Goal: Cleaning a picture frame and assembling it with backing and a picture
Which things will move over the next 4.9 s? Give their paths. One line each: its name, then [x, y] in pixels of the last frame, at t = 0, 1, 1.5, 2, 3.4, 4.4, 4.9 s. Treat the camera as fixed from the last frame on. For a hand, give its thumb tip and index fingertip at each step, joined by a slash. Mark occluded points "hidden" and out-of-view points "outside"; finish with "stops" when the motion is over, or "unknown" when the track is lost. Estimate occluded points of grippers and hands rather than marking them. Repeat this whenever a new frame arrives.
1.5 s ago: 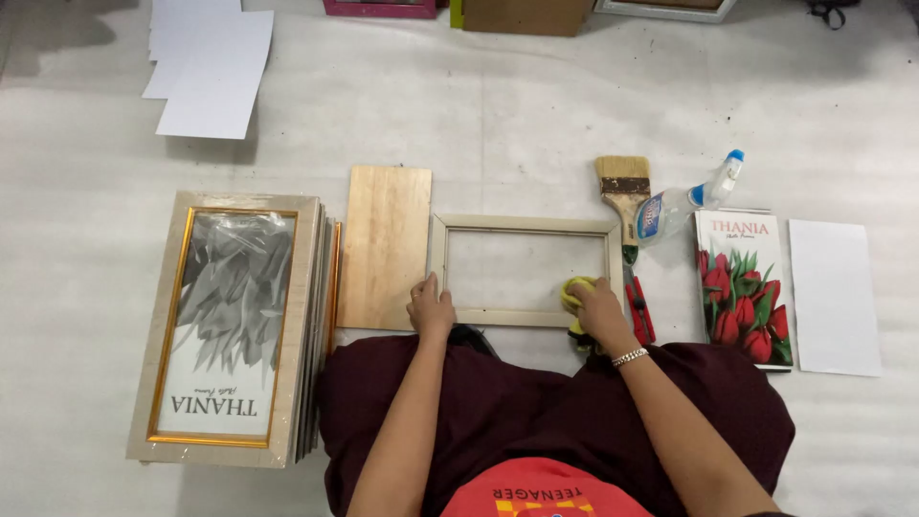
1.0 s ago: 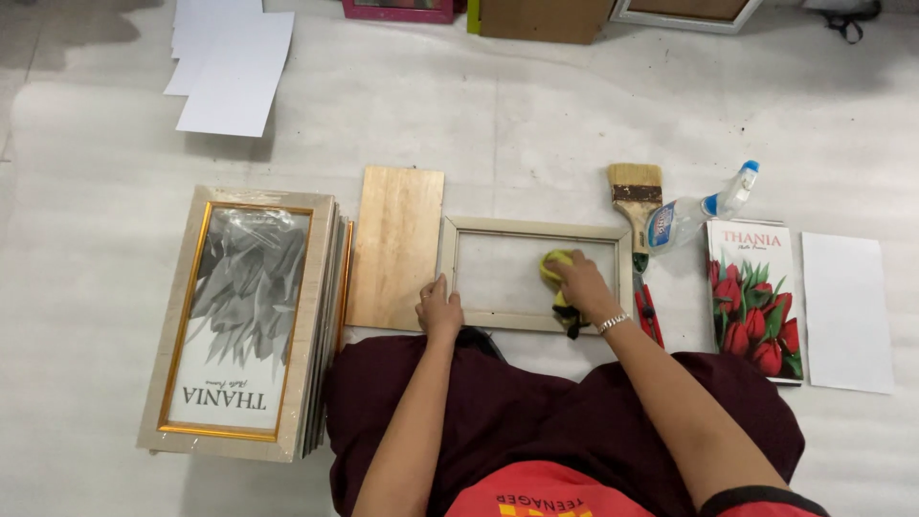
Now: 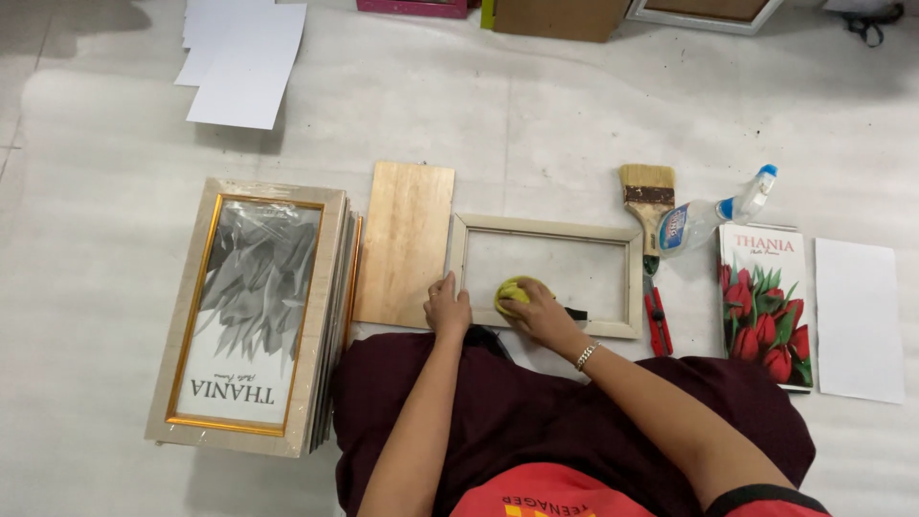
yellow cleaning cloth with black trim: [520, 299] [493, 247] [491, 292] [484, 242] [546, 253] [593, 301] [597, 254]
right hand: [510, 314]/[502, 302] [493, 252]/[479, 238] [487, 303]/[480, 297] [481, 247]/[470, 238] [552, 258]/[532, 246] [602, 309]/[580, 295] [603, 255]/[584, 244]

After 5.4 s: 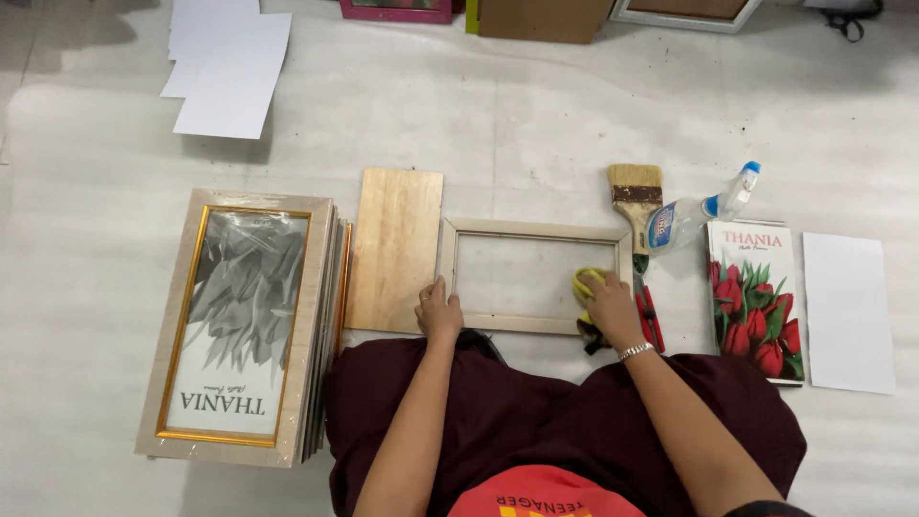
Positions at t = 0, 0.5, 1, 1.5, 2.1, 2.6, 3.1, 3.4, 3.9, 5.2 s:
yellow cleaning cloth with black trim: [590, 292] [542, 256] [484, 268] [577, 276] [542, 290] [519, 295] [515, 297] [605, 304] [470, 288] [516, 275]
right hand: [590, 300]/[579, 278] [537, 257]/[540, 243] [480, 273]/[473, 258] [569, 276]/[568, 268] [539, 304]/[533, 299] [514, 312]/[513, 306] [513, 310]/[512, 308] [607, 313]/[602, 317] [458, 308]/[459, 299] [512, 284]/[500, 269]

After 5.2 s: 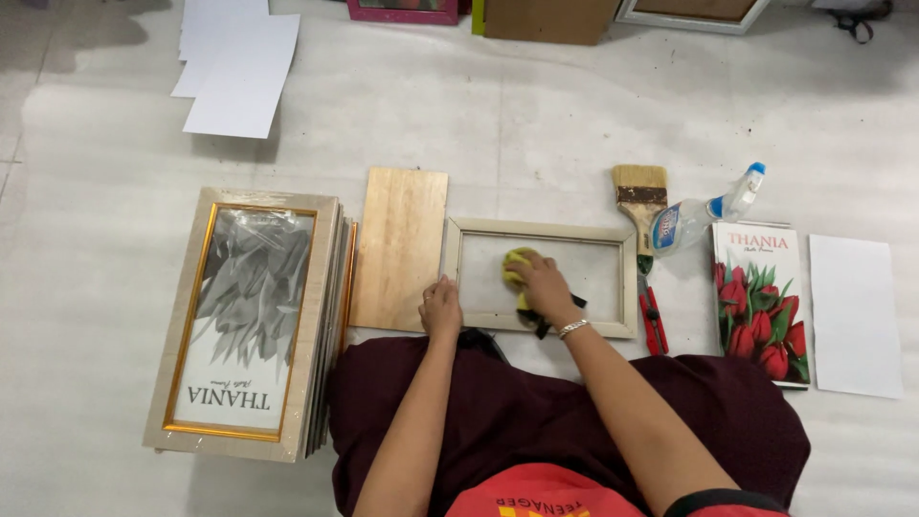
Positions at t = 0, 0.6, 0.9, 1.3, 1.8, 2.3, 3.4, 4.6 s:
yellow cleaning cloth with black trim: [521, 274] [501, 267] [470, 251] [539, 261] [554, 275] [486, 283] [482, 247] [547, 257]
left hand: [454, 282]/[447, 278] [454, 281]/[447, 277] [456, 281]/[448, 278] [456, 282]/[447, 277] [492, 290]/[477, 266] [491, 305]/[495, 275] [482, 259]/[492, 238] [558, 259]/[564, 251]
right hand: [517, 283]/[506, 269] [499, 280]/[487, 261] [461, 252]/[464, 236] [531, 262]/[533, 243] [543, 271]/[551, 258] [572, 329]/[567, 310] [600, 319]/[618, 289] [609, 314]/[622, 285]

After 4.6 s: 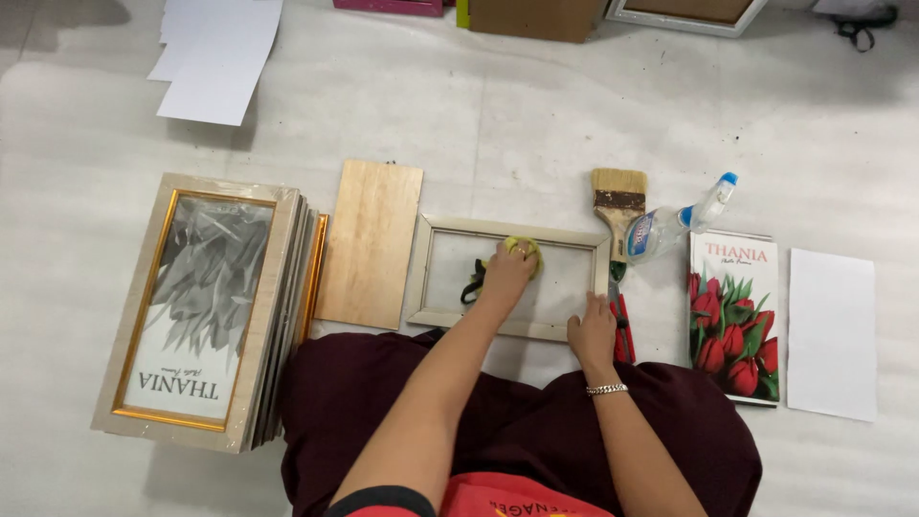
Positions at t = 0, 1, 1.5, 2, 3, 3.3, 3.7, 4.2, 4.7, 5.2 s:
yellow cleaning cloth with black trim: [515, 260] [548, 284] [569, 268] [559, 306] [496, 285] [559, 287] [462, 270] [446, 250] [488, 264] [563, 272]
left hand: [526, 263]/[533, 255] [556, 294]/[559, 290] [577, 274]/[581, 269] [573, 318]/[573, 317] [500, 296]/[510, 296] [572, 295]/[576, 295] [464, 278]/[474, 267] [458, 260]/[444, 238] [497, 273]/[490, 252] [571, 283]/[576, 271]
right hand: [574, 321]/[589, 293] [580, 321]/[591, 293] [585, 321]/[593, 290] [592, 317]/[593, 292] stops

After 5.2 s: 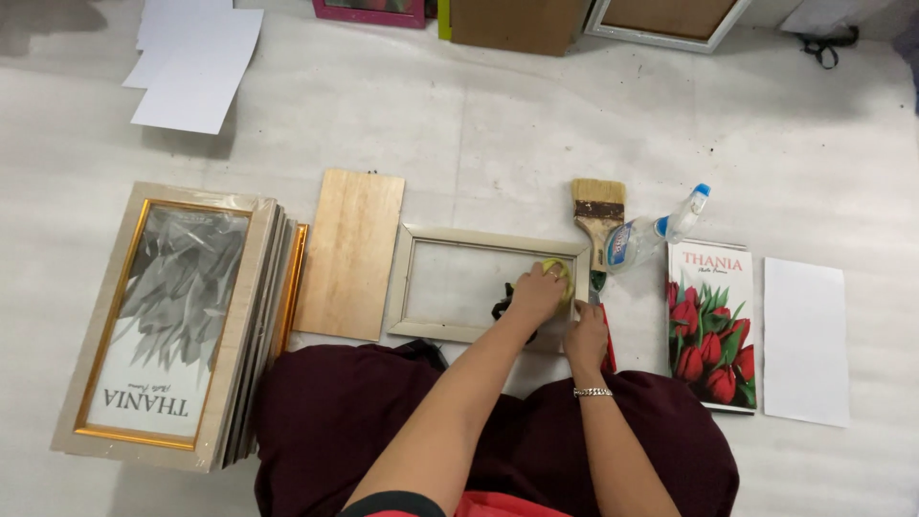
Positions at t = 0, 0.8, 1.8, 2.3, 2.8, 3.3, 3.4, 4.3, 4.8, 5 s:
yellow cleaning cloth with black trim: [549, 281] [535, 285] [531, 302] [462, 296] [485, 297] [507, 292] [466, 276] [539, 278] [548, 277] [495, 273]
left hand: [556, 292]/[561, 280] [543, 293]/[546, 278] [537, 311]/[546, 301] [467, 303]/[477, 299] [487, 305]/[501, 298] [513, 305]/[522, 301] [472, 287]/[480, 279] [541, 299]/[550, 285] [553, 294]/[560, 280] [499, 293]/[506, 271]

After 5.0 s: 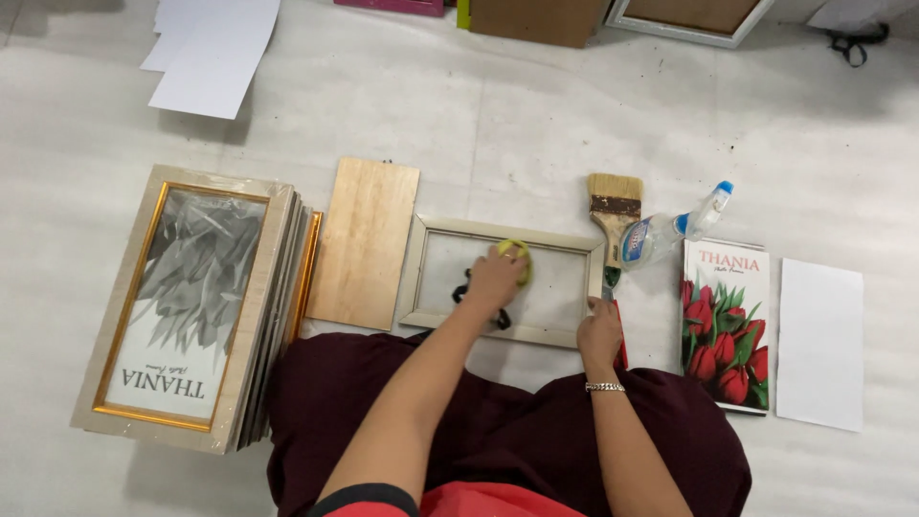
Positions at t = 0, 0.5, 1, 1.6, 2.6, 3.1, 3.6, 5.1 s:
yellow cleaning cloth with black trim: [510, 264] [470, 255] [542, 292] [480, 289] [457, 281] [441, 274] [441, 269] [497, 285]
left hand: [513, 284]/[521, 262] [484, 271]/[476, 245] [545, 302]/[553, 295] [487, 298]/[497, 292] [449, 274]/[455, 258] [460, 302]/[470, 276] [459, 278]/[455, 249] [501, 293]/[514, 276]

